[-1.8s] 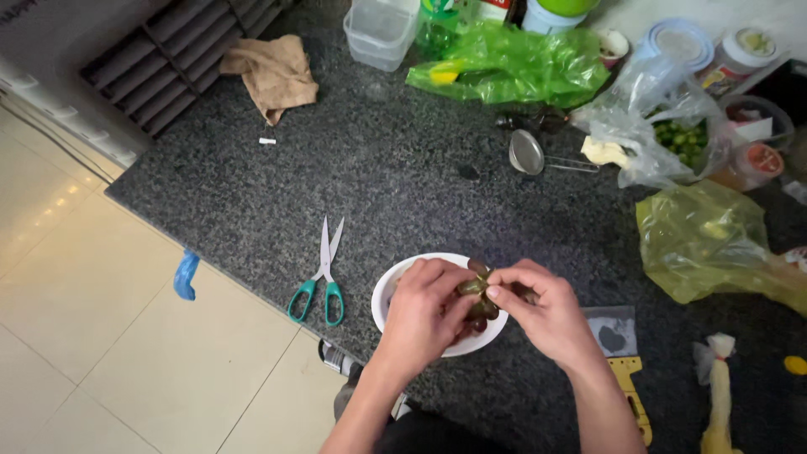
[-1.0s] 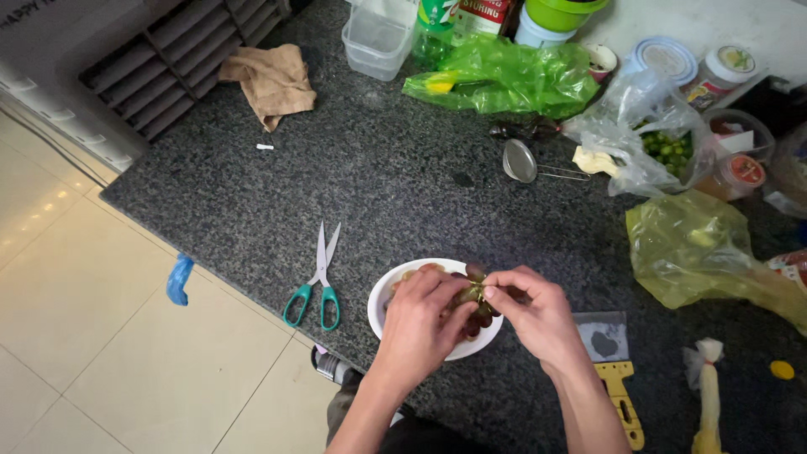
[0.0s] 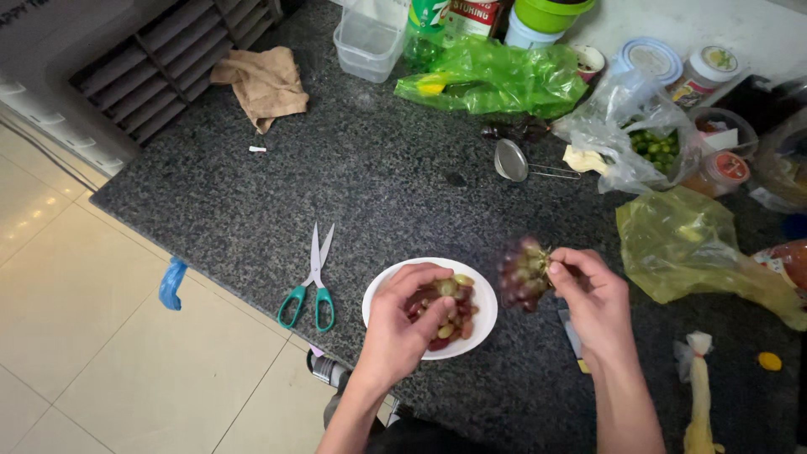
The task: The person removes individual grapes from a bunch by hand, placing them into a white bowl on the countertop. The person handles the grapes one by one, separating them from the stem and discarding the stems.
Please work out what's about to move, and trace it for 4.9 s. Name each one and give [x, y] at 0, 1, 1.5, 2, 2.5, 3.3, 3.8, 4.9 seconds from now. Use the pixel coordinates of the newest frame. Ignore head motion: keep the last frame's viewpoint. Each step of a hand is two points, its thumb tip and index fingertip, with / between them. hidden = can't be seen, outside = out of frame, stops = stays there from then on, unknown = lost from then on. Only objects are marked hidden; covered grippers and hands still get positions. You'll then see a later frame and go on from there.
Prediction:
bunch of grapes: [526, 274] [506, 286] [501, 290] [500, 286] [485, 290] [488, 293] [497, 295] [527, 299]
single green grape: [446, 288] [385, 310] hidden hidden hidden hidden hidden hidden
left hand: [450, 299]/[453, 275] [399, 311]/[399, 301] [374, 310]/[370, 289] [421, 311]/[426, 299] [456, 290]/[457, 259] [485, 299]/[482, 281] [490, 310]/[486, 291] [426, 334]/[431, 322]
right hand: [552, 267]/[550, 256] [527, 281]/[525, 274] [519, 286]/[520, 279] [522, 282]/[522, 275] [509, 287]/[507, 278] [499, 284]/[497, 277] [516, 283]/[513, 276] [560, 275]/[557, 272]

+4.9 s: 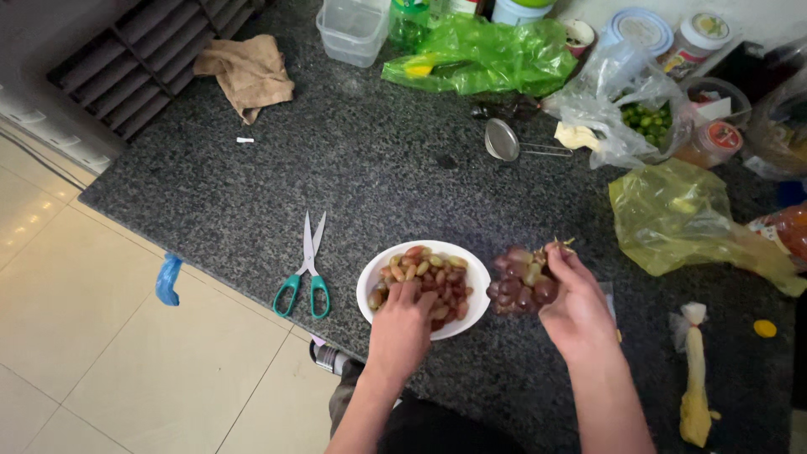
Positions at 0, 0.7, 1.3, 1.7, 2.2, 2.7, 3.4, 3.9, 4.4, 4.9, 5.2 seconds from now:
bunch of grapes: [522, 279] [506, 290] [479, 293] [480, 292] [485, 289] [484, 290] [485, 292] [484, 290] [483, 290] [554, 233] [528, 238]
single green grape: hidden hidden hidden hidden [469, 288] [469, 289] [469, 290] [470, 288] [468, 289] [432, 266] [426, 269]
left hand: [423, 319]/[428, 306] [427, 285]/[430, 270] [462, 289]/[457, 274] [474, 295]/[469, 265] [480, 296]/[477, 277] [479, 298]/[477, 279] [480, 300]/[476, 279] [478, 299]/[476, 278] [479, 299]/[477, 278] [438, 276]/[434, 253] [433, 278]/[431, 251]
right hand: [553, 254]/[551, 251] [528, 258]/[524, 256] [495, 270]/[489, 268] [493, 271]/[489, 265] [495, 267]/[491, 263] [495, 268]/[491, 262] [497, 270]/[492, 263] [497, 268]/[491, 261] [497, 267]/[492, 261] [569, 221]/[565, 206] [547, 218]/[547, 205]

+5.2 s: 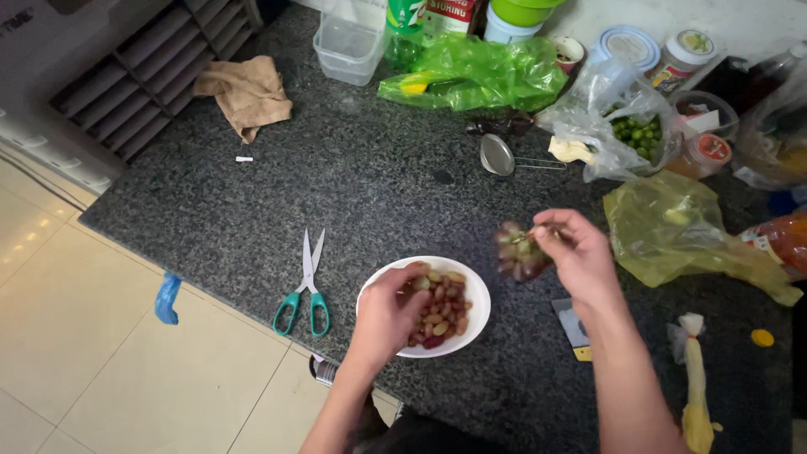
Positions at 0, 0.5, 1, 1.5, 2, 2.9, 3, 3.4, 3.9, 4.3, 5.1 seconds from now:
bunch of grapes: [521, 251] [498, 282] [496, 285] [497, 289] [493, 278] [500, 280] [500, 280] [499, 280] [536, 260] [540, 268] [521, 277]
left hand: [427, 293]/[425, 266] [429, 299]/[430, 287] [467, 279]/[470, 259] [487, 286]/[484, 288] [501, 304]/[480, 288] [498, 303]/[487, 285] [498, 302]/[487, 284] [498, 304]/[486, 286] [482, 300]/[475, 289] [473, 297]/[473, 275] [452, 314]/[450, 303]
right hand: [538, 232]/[538, 218] [517, 266]/[518, 254] [514, 272]/[515, 258] [508, 271]/[509, 258] [508, 265]/[510, 255] [515, 263]/[517, 250] [514, 263]/[517, 250] [514, 264]/[517, 250] [553, 253]/[561, 237] [566, 255]/[573, 242] [546, 265]/[553, 252]

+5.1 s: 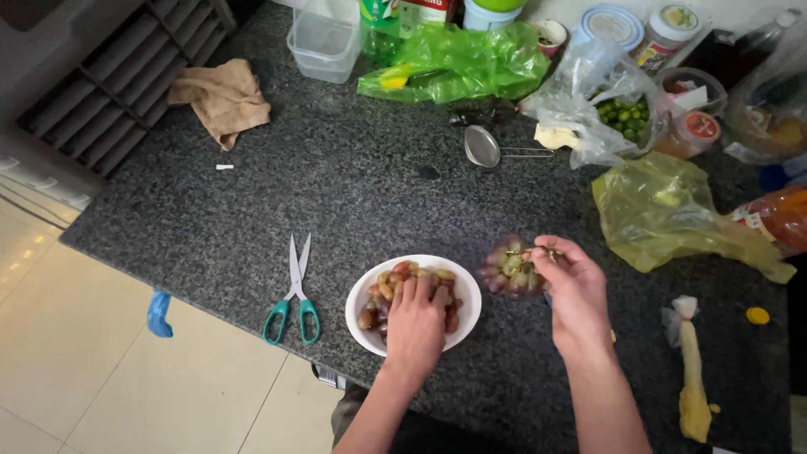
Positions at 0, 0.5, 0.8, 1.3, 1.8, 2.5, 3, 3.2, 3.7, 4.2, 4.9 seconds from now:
bunch of grapes: [512, 267] [492, 272] [480, 276] [477, 276] [473, 276] [485, 272] [502, 259] [497, 266] [490, 276] [465, 299] [457, 297]
single green-purple grape: hidden hidden hidden [459, 283] [453, 284] [465, 282] [446, 283] [400, 290] hidden hidden hidden
single green-purple grape: hidden hidden hidden hidden hidden hidden hidden hidden hidden [438, 279] [423, 288]
left hand: [445, 309]/[442, 298] [474, 279]/[466, 254] [473, 287]/[462, 263] [474, 291]/[465, 270] [474, 290]/[463, 270] [478, 289]/[468, 271] [453, 290]/[450, 269] [410, 299]/[410, 276] [424, 322]/[421, 321] [438, 285]/[446, 261] [429, 295]/[433, 278]
right hand: [536, 254]/[543, 240] [510, 254]/[513, 241] [494, 254]/[494, 242] [494, 249]/[495, 238] [492, 248]/[493, 236] [505, 245]/[503, 233] [523, 234]/[523, 222] [525, 251]/[527, 237] [522, 264]/[522, 250] [474, 270]/[470, 270] [466, 267]/[465, 263]

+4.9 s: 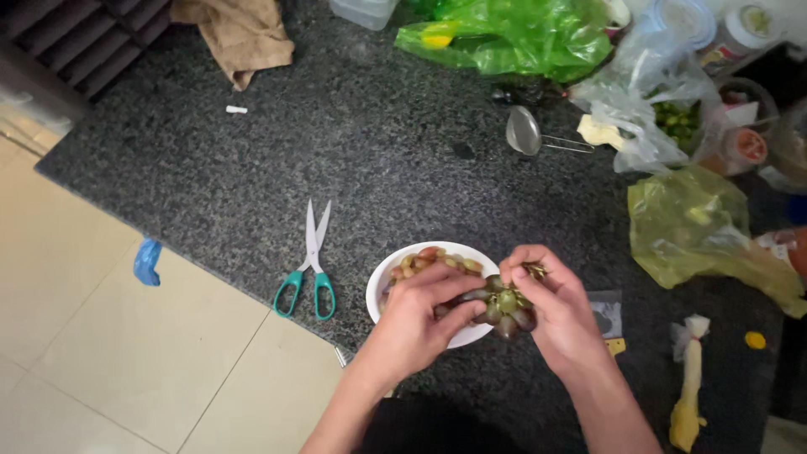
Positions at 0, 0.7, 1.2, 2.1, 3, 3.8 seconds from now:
bunch of grapes: [504, 306] [438, 279] [443, 273] [519, 285] [515, 301] [524, 285]
single green-purple grape: [474, 295] [399, 270] [407, 265] [409, 245] hidden hidden
left hand: [482, 305]/[485, 285] [406, 280]/[409, 256] [414, 275]/[416, 254] [449, 287]/[454, 261] [307, 179]/[315, 145] [438, 298]/[438, 287]
right hand: [513, 273]/[510, 268] [454, 247]/[449, 241] [446, 246]/[445, 248] [541, 253]/[543, 242] [553, 271]/[546, 262] [564, 259]/[561, 249]

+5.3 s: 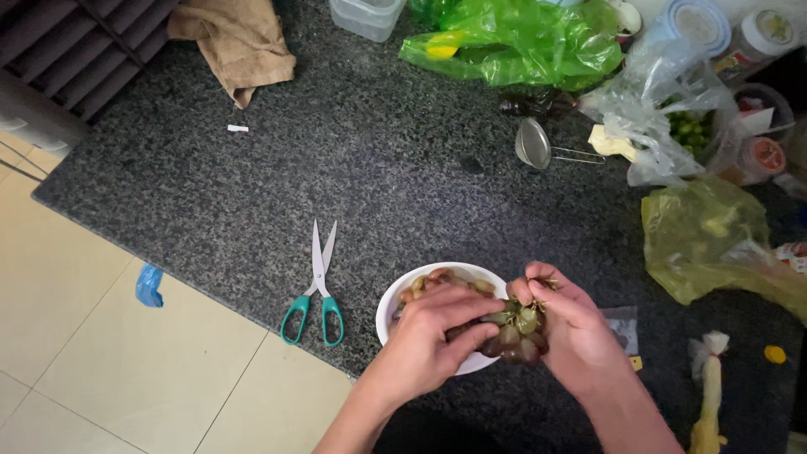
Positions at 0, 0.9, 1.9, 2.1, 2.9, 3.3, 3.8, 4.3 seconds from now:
bunch of grapes: [520, 329] [515, 322] [515, 318] [508, 308] [510, 327] stops
single green-purple grape: [494, 318] [458, 312] hidden hidden hidden hidden hidden hidden
left hand: [498, 330]/[506, 306] [463, 324]/[471, 303] [504, 328]/[494, 305] [511, 329]/[495, 301] [501, 329]/[503, 317] [492, 314]/[511, 297] [508, 333]/[508, 307] [509, 335]/[509, 309]
right hand: [534, 289]/[530, 277] [542, 282]/[537, 274] [528, 280]/[528, 270] [526, 281]/[527, 267] [517, 287]/[520, 277] [519, 288]/[523, 280] stops

